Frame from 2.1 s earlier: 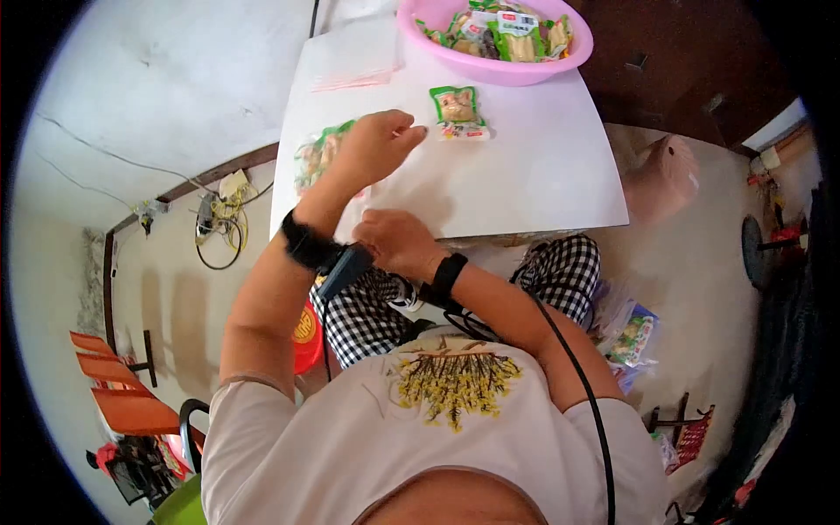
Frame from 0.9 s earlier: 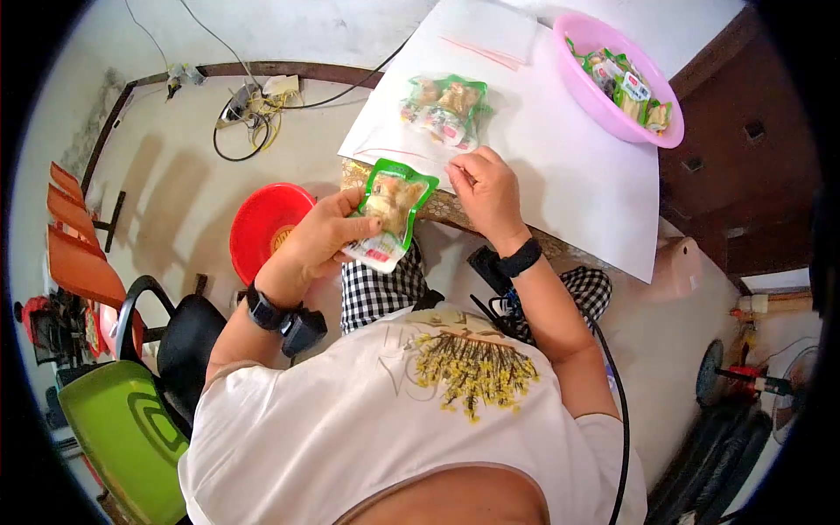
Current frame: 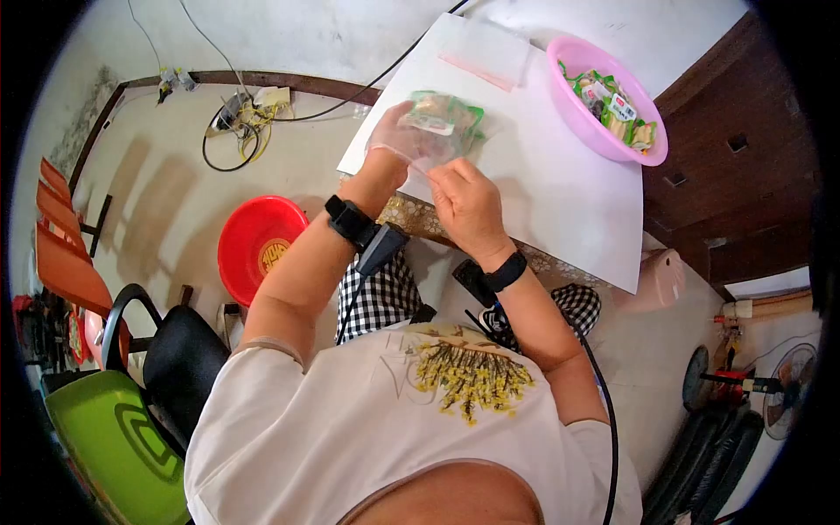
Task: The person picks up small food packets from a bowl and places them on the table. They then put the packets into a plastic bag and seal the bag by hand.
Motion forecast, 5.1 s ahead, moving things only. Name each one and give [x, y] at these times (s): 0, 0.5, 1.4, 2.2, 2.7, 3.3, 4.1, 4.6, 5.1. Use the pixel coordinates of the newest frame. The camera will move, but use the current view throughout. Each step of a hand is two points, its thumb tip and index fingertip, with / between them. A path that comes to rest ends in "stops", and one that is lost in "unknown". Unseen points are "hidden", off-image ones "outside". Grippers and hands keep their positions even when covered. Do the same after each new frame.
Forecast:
clear zip bag with food packets: [430, 131] [427, 134] [422, 144] [475, 110] [504, 142] [512, 149] [501, 156] [513, 152] [511, 151]
left hand: [424, 119]/[416, 103] [431, 154]/[437, 139] [365, 172]/[375, 157] [422, 75]/[421, 70] [451, 71]/[452, 68] [485, 73]/[480, 77] [496, 85]/[493, 86] [488, 75]/[482, 78] [469, 71]/[467, 74]
right hand: [435, 184]/[433, 177] [433, 192]/[431, 184] [439, 202]/[440, 199] [559, 112]/[574, 110] [594, 120]/[613, 121] [606, 124]/[608, 121] [516, 95]/[520, 94] [602, 142]/[601, 138] [600, 137]/[595, 136]

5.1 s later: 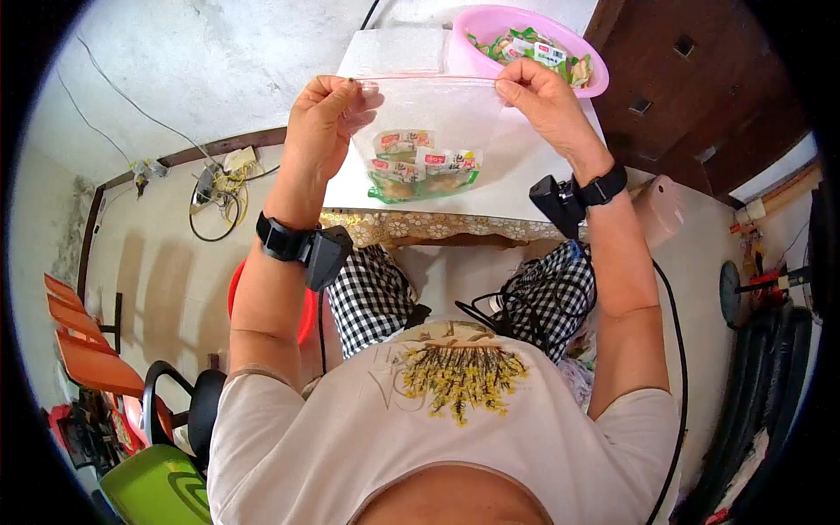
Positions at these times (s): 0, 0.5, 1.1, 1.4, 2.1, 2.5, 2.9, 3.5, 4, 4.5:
clear zip bag with food packets: [427, 135] [420, 151] [553, 160] [610, 243] [658, 347] [638, 342] [605, 332] hidden hidden hidden
left hand: [349, 82]/[347, 86] [449, 82]/[445, 61] [436, 98]/[432, 91] unknown
right hand: [497, 86]/[493, 87] [473, 76]/[466, 85] [647, 109]/[638, 116] unknown

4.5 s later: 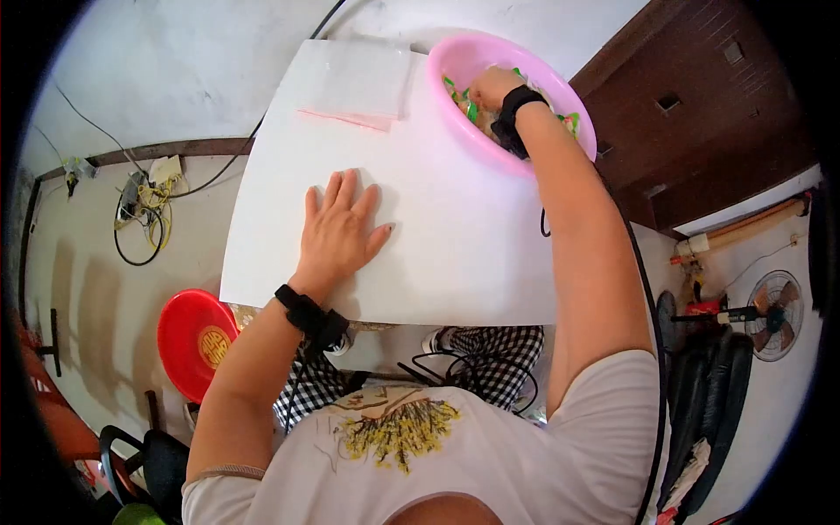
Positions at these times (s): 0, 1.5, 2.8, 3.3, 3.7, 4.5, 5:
green and white food packet: hidden [370, 178] [366, 198] [302, 182] [313, 185] stops
green and white food packet: hidden [479, 96] [408, 220] [368, 187] stops
left hand: [382, 229]/[370, 188] [383, 236]/[378, 192] [370, 231]/[358, 194] [294, 188]/[297, 186] [341, 207]/[333, 166] [431, 277]/[421, 229] [430, 276]/[421, 230]
right hand: [483, 103]/[483, 101] [492, 73]/[493, 66] [421, 224]/[430, 192] [455, 258]/[458, 240] [569, 207]/[565, 201] [536, 87]/[544, 86] [592, 63]/[588, 74]

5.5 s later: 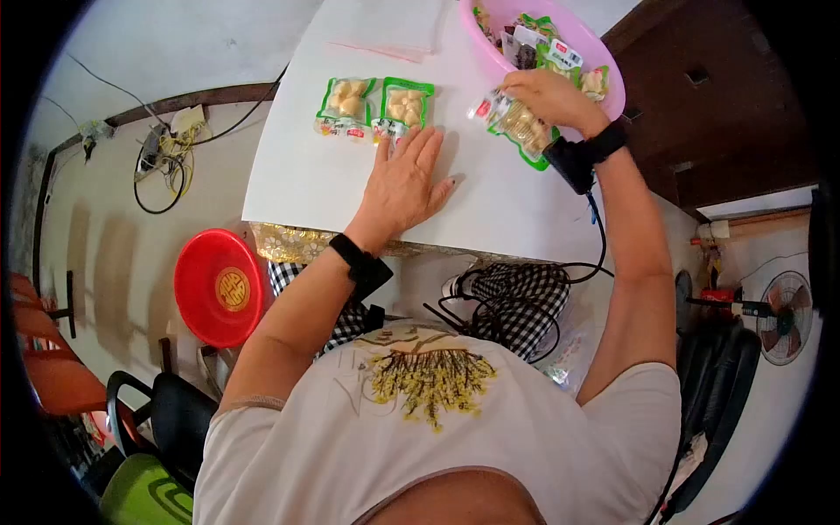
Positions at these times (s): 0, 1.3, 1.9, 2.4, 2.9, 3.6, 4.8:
green and white food packet: [516, 125] [457, 117] stops
green and white food packet: hidden hidden hidden [594, 26] [510, 124] [294, 95] [302, 107]
left hand: [447, 183]/[439, 136] [454, 191]/[444, 141] [456, 189]/[439, 148] [454, 190]/[437, 155] [442, 180]/[430, 132] [277, 105]/[282, 97] [349, 198]/[337, 165]
right hand: [509, 87]/[508, 90] [493, 87]/[480, 75] [548, 38]/[557, 41] [599, 23]/[600, 25] [533, 121]/[519, 99] [457, 125]/[455, 119] [402, 17]/[409, 19]

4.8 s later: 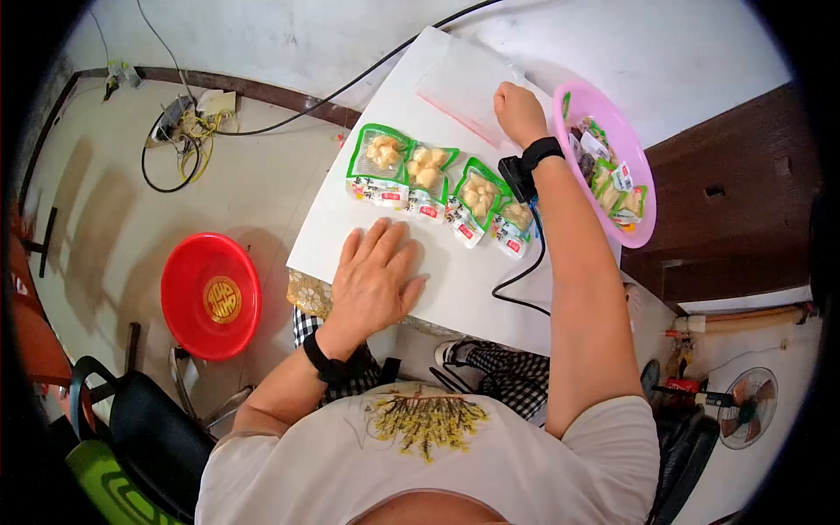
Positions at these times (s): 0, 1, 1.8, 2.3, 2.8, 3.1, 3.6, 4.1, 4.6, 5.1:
green and white food packet: [381, 165] [381, 165] [385, 168] [399, 191] [484, 370] [517, 333] [529, 329] [553, 310] [554, 297] [562, 285]
clear zip bag: [470, 94] [554, 319] [532, 301] [550, 318] [561, 327] [567, 332] [573, 328] [577, 322] stops
left hand: [417, 281]/[413, 246] [518, 331]/[525, 326] [384, 193]/[348, 165] [380, 213]/[384, 211] [477, 368]/[482, 363] [504, 352]/[507, 330] [499, 356]/[532, 338] [535, 329]/[545, 329] [533, 323]/[533, 323] [538, 314]/[542, 313]
right hand: [496, 96]/[500, 99] [544, 354]/[550, 349] [530, 350]/[536, 343] [543, 359]/[545, 357] [546, 364]/[548, 363] [538, 370]/[543, 366] [537, 370]/[541, 369] [539, 369]/[542, 366] [552, 363]/[556, 363] [545, 362]/[551, 362]

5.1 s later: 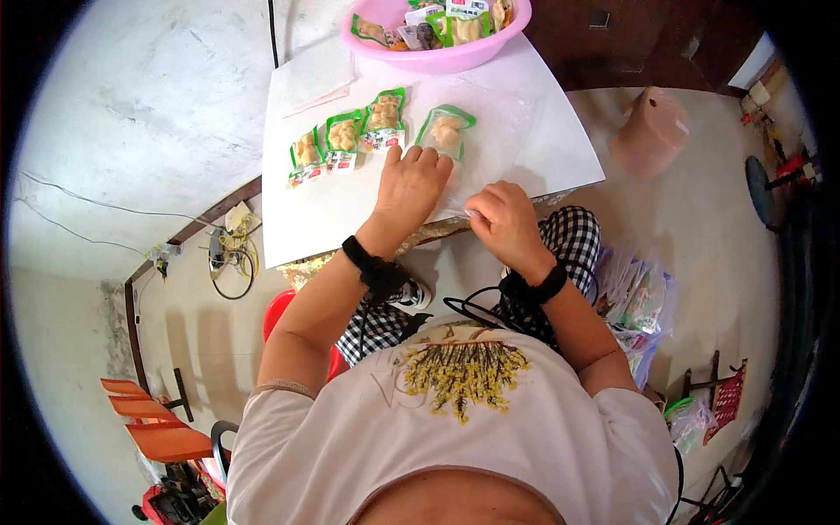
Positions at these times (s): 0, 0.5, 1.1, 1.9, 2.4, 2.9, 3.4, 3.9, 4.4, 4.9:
green and white food packet: [306, 156] [306, 156] [306, 156] [302, 164] [373, 258] [433, 205] [483, 151] [484, 124] [475, 128] [475, 128]
green and white food packet: [444, 135] [453, 115] [428, 120] [430, 129] stops
clear zip bag: [472, 147] [479, 143] [454, 151] [439, 166] [439, 165] [443, 166] [460, 151] [455, 153] [451, 164] [446, 166]
left hand: [437, 176]/[437, 172] [445, 159]/[447, 152] [426, 167]/[424, 162] [302, 176]/[299, 172] [346, 264]/[358, 250] [417, 227]/[431, 215] [464, 168]/[471, 161] [475, 166]/[482, 159] [340, 158]/[324, 158] [338, 157]/[320, 151]
right hand: [475, 214]/[475, 209] [489, 210]/[483, 199] [482, 210]/[477, 199] [470, 221]/[473, 218] [461, 216]/[464, 212] [458, 221]/[455, 210] [472, 217]/[470, 203] [479, 216]/[479, 209] [477, 223]/[477, 218] [469, 227]/[469, 224]

